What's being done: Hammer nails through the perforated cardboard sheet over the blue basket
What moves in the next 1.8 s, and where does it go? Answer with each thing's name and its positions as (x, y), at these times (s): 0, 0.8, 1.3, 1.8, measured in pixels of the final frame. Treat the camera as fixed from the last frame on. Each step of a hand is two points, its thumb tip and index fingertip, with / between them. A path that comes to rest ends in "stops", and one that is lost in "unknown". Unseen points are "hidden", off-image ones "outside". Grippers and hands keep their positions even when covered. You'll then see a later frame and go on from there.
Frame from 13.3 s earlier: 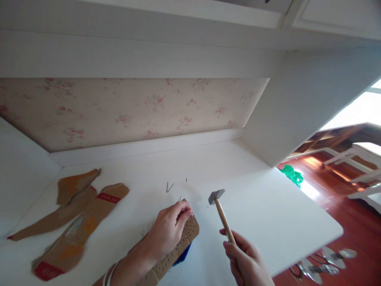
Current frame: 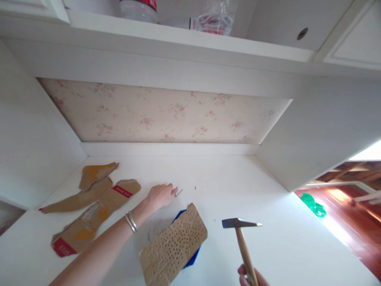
thin metal nail: (175, 190) hidden hidden (192, 215)
left hand: (176, 189)/(171, 193) (170, 186)/(170, 189) (185, 203)/(188, 199) (200, 213)/(207, 209)

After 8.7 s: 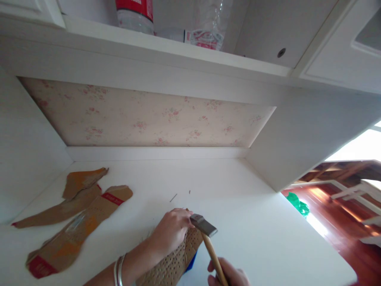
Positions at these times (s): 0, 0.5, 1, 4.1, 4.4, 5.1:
hammer with wooden handle: hidden hidden (211, 219) hidden hidden (218, 223)
perforated cardboard sheet: (174, 256) (172, 259) (172, 259) (181, 258) stops
left hand: (191, 221)/(197, 228) (191, 222)/(196, 232) (191, 221)/(199, 227) (195, 222)/(199, 228) (195, 221)/(201, 224) (196, 218)/(202, 221)

